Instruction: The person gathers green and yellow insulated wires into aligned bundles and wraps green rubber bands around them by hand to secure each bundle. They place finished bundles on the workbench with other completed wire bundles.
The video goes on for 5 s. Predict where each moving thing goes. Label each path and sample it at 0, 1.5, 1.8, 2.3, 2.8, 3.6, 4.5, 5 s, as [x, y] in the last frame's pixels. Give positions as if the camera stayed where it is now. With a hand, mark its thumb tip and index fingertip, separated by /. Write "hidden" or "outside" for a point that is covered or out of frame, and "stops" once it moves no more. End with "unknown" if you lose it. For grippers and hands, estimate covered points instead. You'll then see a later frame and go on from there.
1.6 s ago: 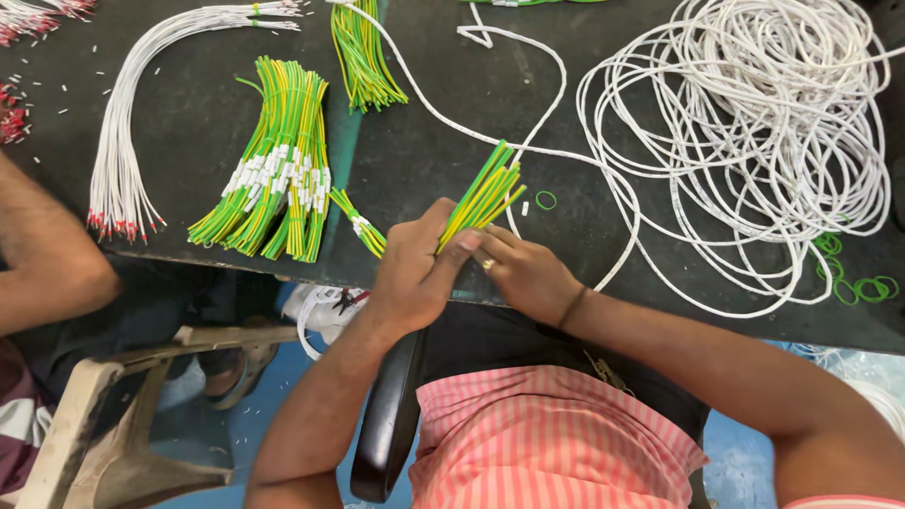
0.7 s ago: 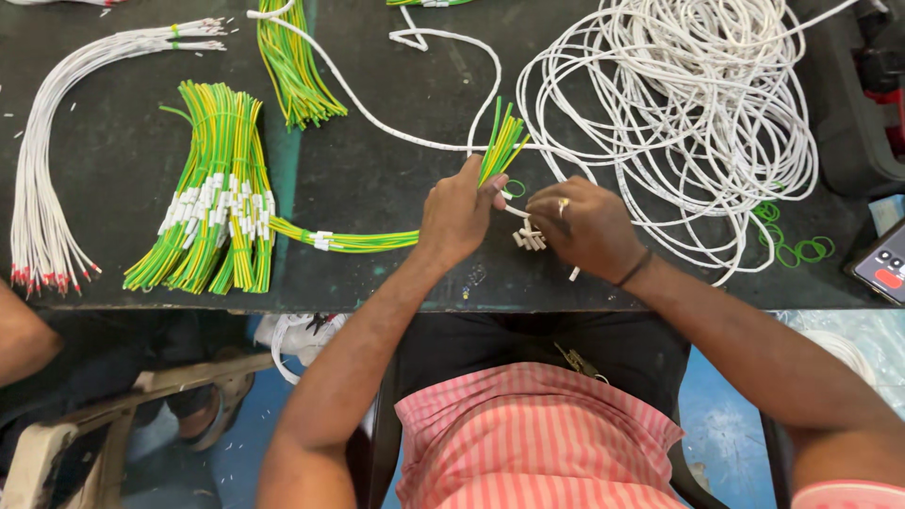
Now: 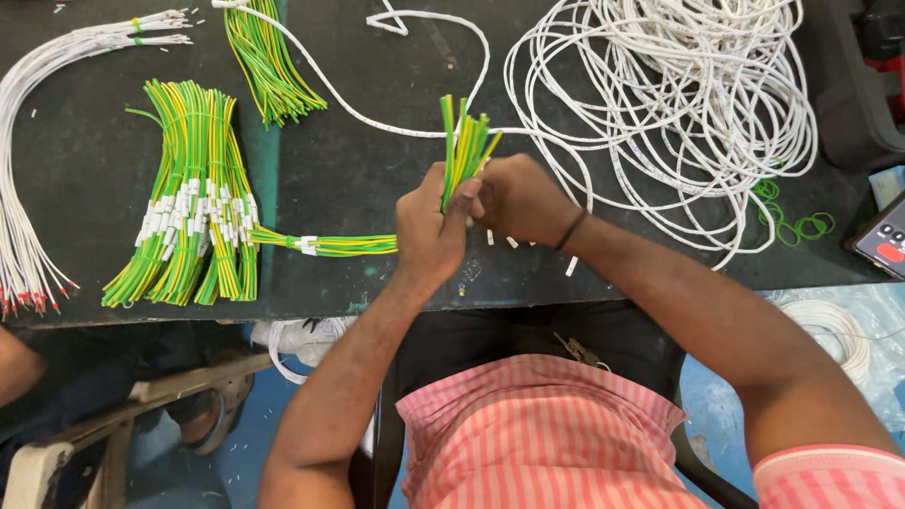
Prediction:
green and yellow wire bundle: [399, 243] [413, 252] [412, 250] [411, 248] [418, 249] [422, 252] [414, 251] [413, 249]
left hand: [471, 180]/[474, 172] [504, 236]/[484, 230] [496, 228]/[490, 219] [495, 223]/[482, 215] [512, 233]/[495, 229] [516, 239]/[495, 235] [502, 229]/[493, 224] [505, 228]/[489, 225]
right hand: [470, 211]/[479, 203] [559, 223]/[558, 217] [526, 251]/[541, 212] [489, 256]/[490, 244] [579, 203]/[593, 190] [567, 209]/[565, 205] [515, 262]/[500, 251] [554, 214]/[539, 208]

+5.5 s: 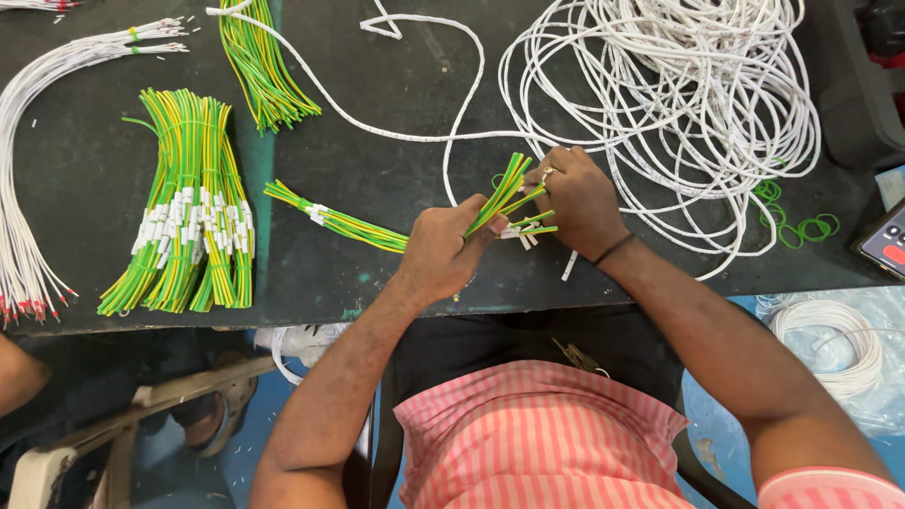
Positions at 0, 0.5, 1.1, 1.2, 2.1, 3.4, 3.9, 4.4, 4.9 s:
left hand: [504, 221]/[485, 221] [505, 224]/[486, 225] [511, 229]/[490, 236] [513, 229]/[491, 234] [510, 227]/[496, 223] [515, 233]/[503, 225] [501, 233]/[495, 218] [502, 224]/[486, 234] [506, 226]/[506, 216]
right hand: [536, 191]/[527, 184] [566, 199]/[559, 187] [568, 196]/[564, 184] [559, 206]/[551, 194] [540, 236]/[526, 226] [548, 226]/[545, 193] [529, 236]/[524, 231] [549, 197]/[547, 195] [523, 235]/[507, 224]

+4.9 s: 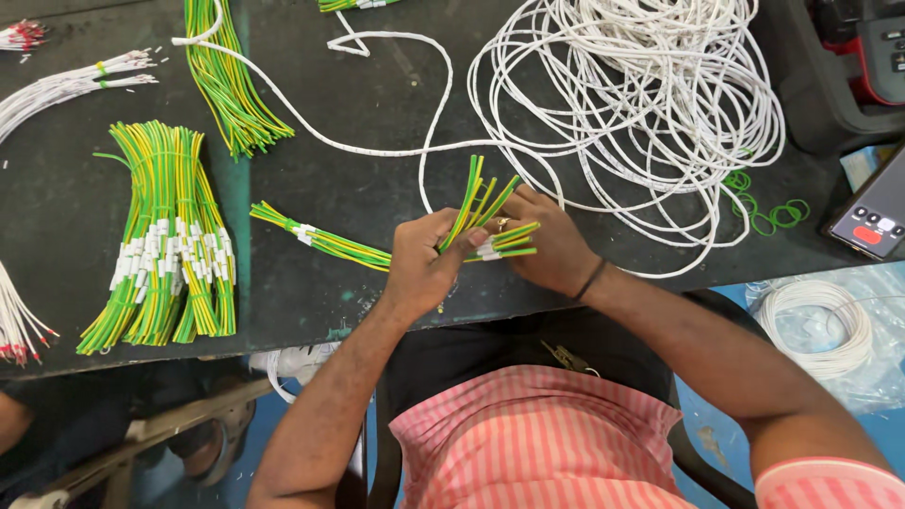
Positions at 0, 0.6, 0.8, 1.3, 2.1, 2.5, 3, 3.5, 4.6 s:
right hand: [501, 241]/[484, 232] [541, 208]/[542, 187] [538, 203]/[539, 190] [537, 209]/[535, 195] [521, 244]/[509, 226] [519, 243]/[526, 232] [539, 233]/[522, 228] [561, 198]/[559, 182] [515, 243]/[513, 228]

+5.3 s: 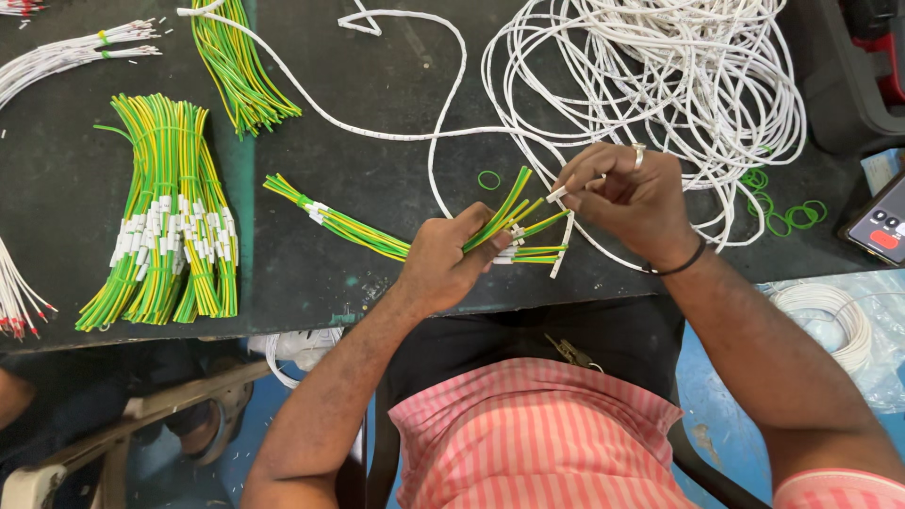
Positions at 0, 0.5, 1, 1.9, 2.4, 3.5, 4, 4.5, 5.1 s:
left hand: [509, 234]/[496, 235] [513, 240]/[499, 234] [504, 234]/[489, 230] [509, 236]/[499, 238] [511, 237]/[503, 239] [505, 230]/[497, 230] [508, 233]/[499, 238] [516, 244]/[510, 245] [516, 246]/[513, 244]
right hand: [570, 197]/[574, 189] [559, 209]/[551, 211] [594, 153]/[558, 167] [574, 191]/[588, 185] [579, 190]/[585, 182] [536, 245]/[520, 223] [566, 178]/[562, 166] [571, 182]/[570, 172] [573, 184]/[572, 178]

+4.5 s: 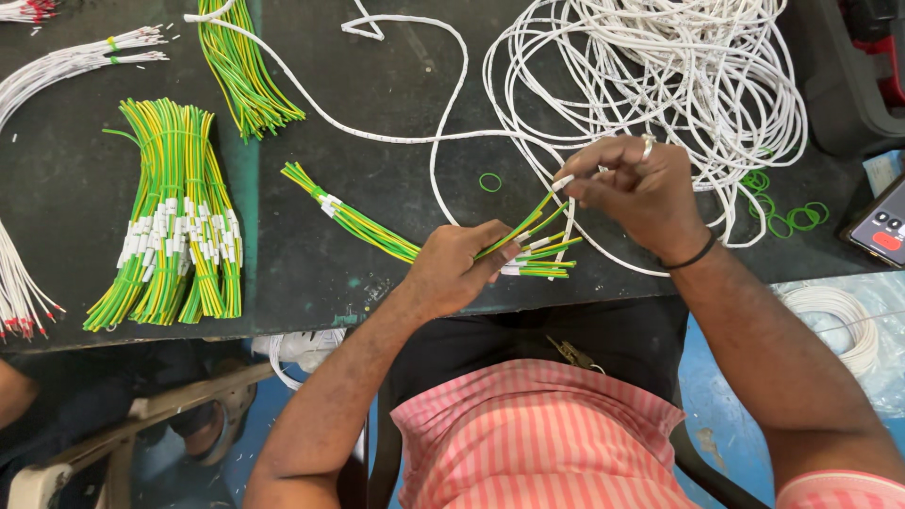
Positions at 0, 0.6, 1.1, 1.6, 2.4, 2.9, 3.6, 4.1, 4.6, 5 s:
left hand: [517, 246]/[511, 247] [517, 249]/[513, 247] [517, 248]/[514, 246] [520, 251]/[510, 253] [493, 235]/[491, 243] [493, 240]/[485, 254] [506, 242]/[496, 252] stops
right hand: [572, 185]/[571, 176] [573, 187]/[572, 181] [571, 189]/[570, 186] [548, 220]/[542, 203] [526, 255]/[507, 242] [556, 191]/[555, 179] [565, 199]/[568, 188] [585, 172]/[575, 161] [562, 197]/[558, 183] [556, 205]/[553, 197]

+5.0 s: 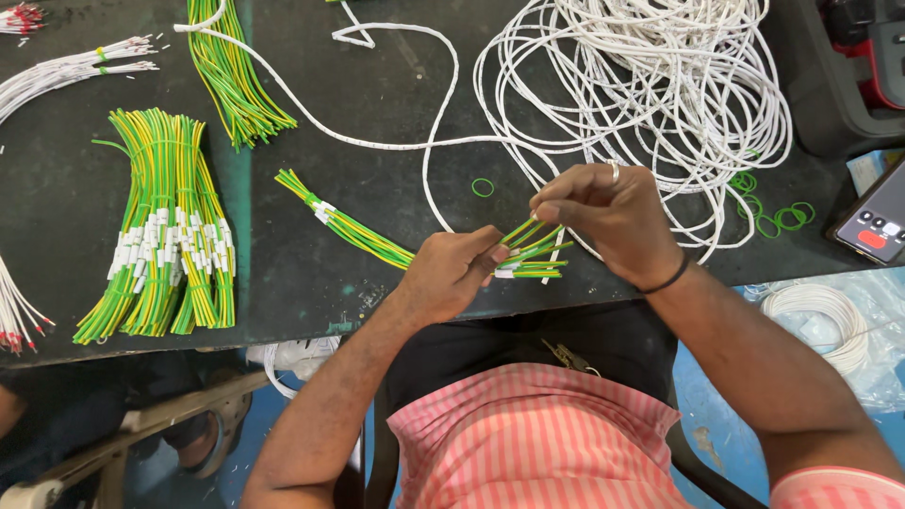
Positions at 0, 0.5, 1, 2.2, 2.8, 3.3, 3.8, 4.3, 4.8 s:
green and yellow wire bundle: [412, 263] [415, 262] [416, 256] [471, 237] [510, 134] [425, 127] [385, 133] [413, 147] [436, 162]
left hand: [506, 247]/[489, 260] [508, 250]/[488, 263] [487, 235]/[490, 239] [499, 240]/[488, 222] [471, 226]/[484, 190] [443, 51]/[494, 61] outside [473, 145]/[484, 120] [475, 186]/[483, 157]
right hand: [547, 209]/[545, 201] [531, 223]/[524, 187] [648, 144]/[580, 137] [492, 169]/[448, 169] [468, 157]/[440, 193] [406, 224]/[395, 265] [423, 228]/[412, 206] [454, 178]/[428, 162] [458, 201]/[431, 157]

